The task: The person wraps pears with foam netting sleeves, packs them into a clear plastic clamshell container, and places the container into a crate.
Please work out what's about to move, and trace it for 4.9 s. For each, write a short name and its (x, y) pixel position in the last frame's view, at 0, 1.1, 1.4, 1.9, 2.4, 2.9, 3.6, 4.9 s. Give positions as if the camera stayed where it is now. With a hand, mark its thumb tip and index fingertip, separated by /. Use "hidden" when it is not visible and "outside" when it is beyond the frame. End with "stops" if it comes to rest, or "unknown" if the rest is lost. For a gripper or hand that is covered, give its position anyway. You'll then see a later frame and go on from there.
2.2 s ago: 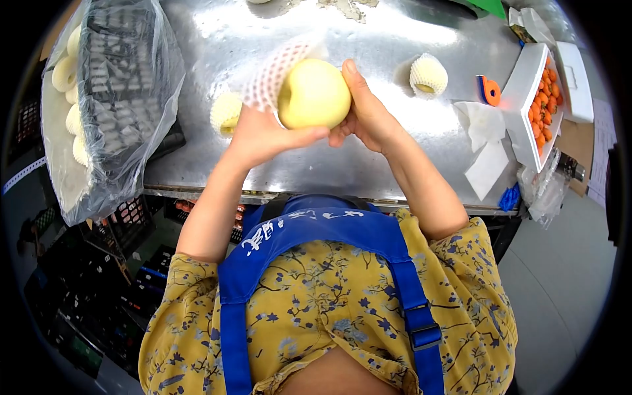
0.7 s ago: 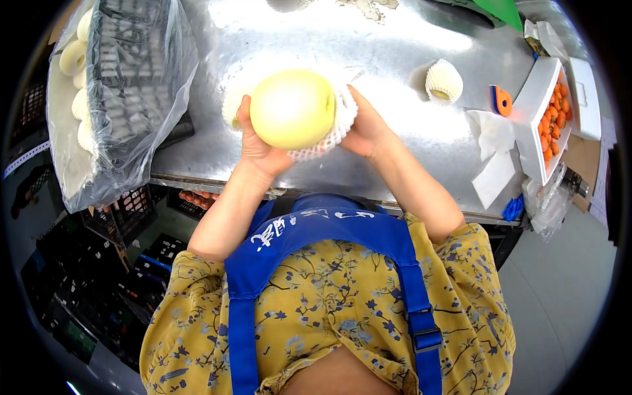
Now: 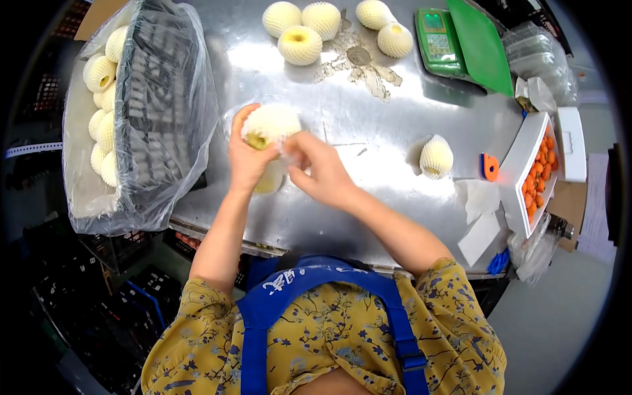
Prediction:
yellow pear with foam net sleeve: (270, 128) (243, 131) stops
yellow pear with foam net sleeve: (299, 45) (310, 117) (315, 157) (330, 175) (348, 197) (345, 197) (334, 200) (355, 193)
left hand: (282, 142)/(259, 108) (316, 123)/(290, 101) (301, 158)/(301, 128) (280, 151)/(327, 145) (327, 200)/(329, 150) (316, 206)/(326, 159) (292, 197)/(327, 143) (315, 180)/(341, 167)
right hand: (292, 160)/(293, 141) (321, 129)/(337, 100) (367, 128)/(348, 132) (345, 182)/(365, 140) (339, 206)/(362, 166) (329, 220)/(362, 157) (336, 219)/(355, 189) (345, 214)/(368, 160)

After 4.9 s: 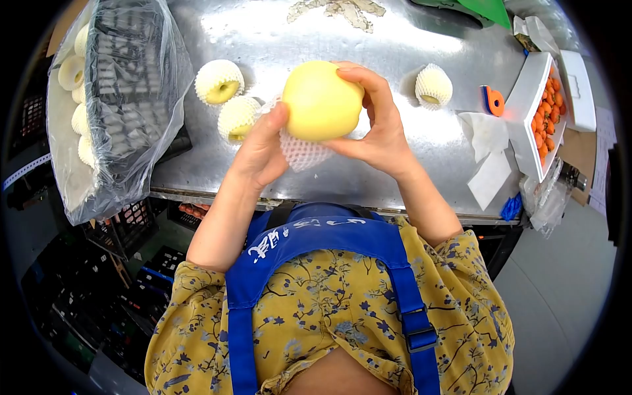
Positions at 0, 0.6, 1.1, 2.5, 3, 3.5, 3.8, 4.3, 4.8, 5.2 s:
yellow pear with foam net sleeve: (321, 101) (333, 106) (317, 108) (313, 152) (277, 92) (263, 74) (253, 69) stops
yellow pear with foam net sleeve: outside outside outside outside outside outside outside outside (304, 62) (287, 76)
left hand: (278, 100)/(316, 90) (340, 139)/(317, 80) (265, 81)/(321, 83) (276, 158)/(325, 122) (293, 92)/(265, 73) (259, 17)/outside outside outside (305, 62)/(285, 49) (283, 77)/(268, 57)
right hand: (325, 140)/(340, 71) (373, 82)/(326, 89) (330, 149)/(332, 67) (322, 93)/(298, 109) (310, 109)/(312, 89) (268, 84)/(274, 55) (261, 89)/(266, 52) (303, 32)/(304, 22) (312, 72)/(327, 31) (337, 81)/(326, 63)

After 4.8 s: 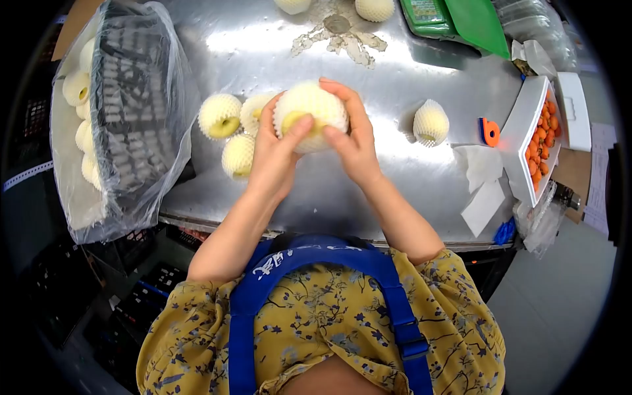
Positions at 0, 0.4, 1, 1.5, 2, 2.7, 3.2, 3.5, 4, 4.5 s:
yellow pear with foam net sleeve: (309, 117) (293, 132) (299, 152) (343, 146) (313, 147) (326, 140) (313, 146) (276, 159) (291, 154) (267, 47)
left hand: (310, 118)/(290, 95) (290, 132)/(274, 103) (249, 131)/(305, 116) (296, 141)/(298, 111) (274, 119)/(311, 112) (287, 126)/(308, 114) (308, 157)/(306, 113) (227, 155)/(284, 116) (262, 137)/(296, 115) (271, 39)/(263, 24)
right hand: (317, 126)/(332, 82) (339, 136)/(330, 117) (341, 132)/(337, 115) (349, 174)/(346, 106) (335, 160)/(345, 116) (366, 129)/(326, 109) (317, 153)/(323, 107) (346, 121)/(330, 111) (313, 115)/(307, 115) (288, 93)/(292, 85)

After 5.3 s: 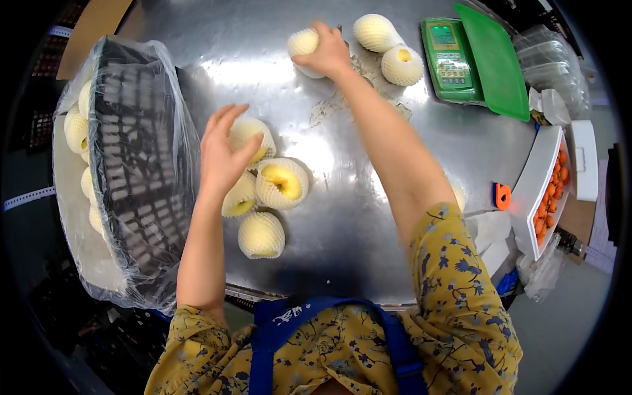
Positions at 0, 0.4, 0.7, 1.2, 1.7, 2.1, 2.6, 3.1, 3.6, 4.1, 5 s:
yellow pear with foam net sleeve: (309, 51) (330, 149) (333, 204) (369, 270) (374, 282) (343, 264) (355, 246) (349, 223) (359, 212) (362, 220) (281, 94)
left hand: (259, 140)/(243, 107) (316, 139)/(303, 112) (310, 189)/(324, 153) (308, 214)/(347, 192) (356, 289)/(361, 214) (287, 214)/(338, 195) (332, 235)/(350, 199) (323, 215)/(350, 188) (346, 198)/(339, 167) (334, 198)/(345, 171) (280, 111)/(286, 70)
right hand: (294, 63)/(314, 29) (335, 152)/(358, 112) (393, 149)/(374, 146) (351, 260)/(387, 203) (392, 229)/(356, 213) (348, 257)/(385, 232) (382, 221)/(382, 189) (371, 181)/(354, 174) (384, 196)/(385, 175) (378, 226)/(384, 182) (392, 78)/(421, 58)

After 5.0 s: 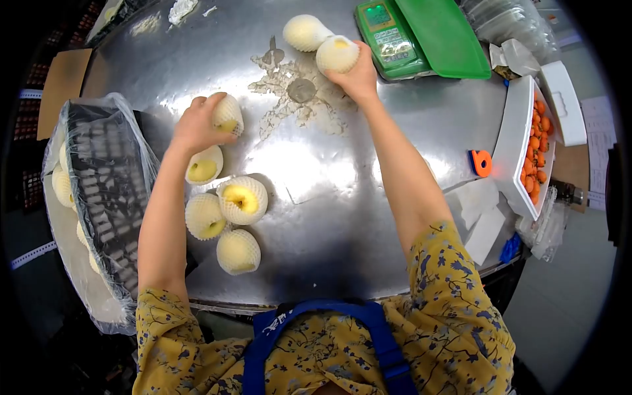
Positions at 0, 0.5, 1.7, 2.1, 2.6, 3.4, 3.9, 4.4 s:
yellow pear with foam net sleeve: (338, 55) (287, 136) (319, 165) (292, 161) (305, 165) (296, 179) (286, 172) (318, 220)
left hand: (226, 134)/(223, 95) (286, 144)/(267, 106) (276, 164)/(275, 133) (266, 155)/(286, 139) (275, 166)/(288, 147) (246, 159)/(295, 152) (249, 159)/(292, 148) (281, 189)/(322, 180)
right hand: (326, 73)/(353, 44) (312, 126)/(322, 107) (346, 128)/(308, 148) (318, 173)/(323, 133) (304, 198)/(327, 124) (319, 149)/(288, 156) (318, 153)/(297, 153) (315, 237)/(313, 177)

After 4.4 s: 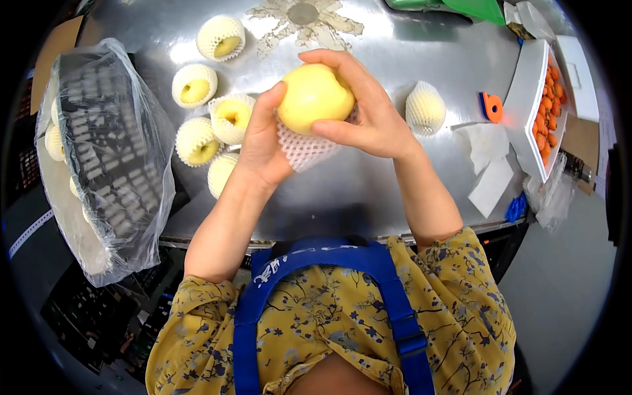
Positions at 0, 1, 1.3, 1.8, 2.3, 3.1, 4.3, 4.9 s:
yellow pear with foam net sleeve: (315, 99) (330, 213) (324, 202) (333, 201) (318, 153) (459, 88) (467, 118) (467, 118)
yellow pear with foam net sleeve: hidden hidden hidden hidden hidden outside (323, 152) (352, 184)
left hand: (274, 78)/(322, 78) (283, 187)/(330, 158) (278, 197)/(330, 166) (295, 190)/(343, 168) (329, 159)/(296, 121) outside (302, 144)/(316, 100) (293, 131)/(331, 125)
right hand: (312, 128)/(310, 63) (358, 170)/(319, 142) (333, 165)/(302, 169) (347, 156)/(322, 160) (350, 170)/(359, 143) (450, 103)/(469, 73) (386, 95)/(365, 89) (331, 202)/(351, 115)

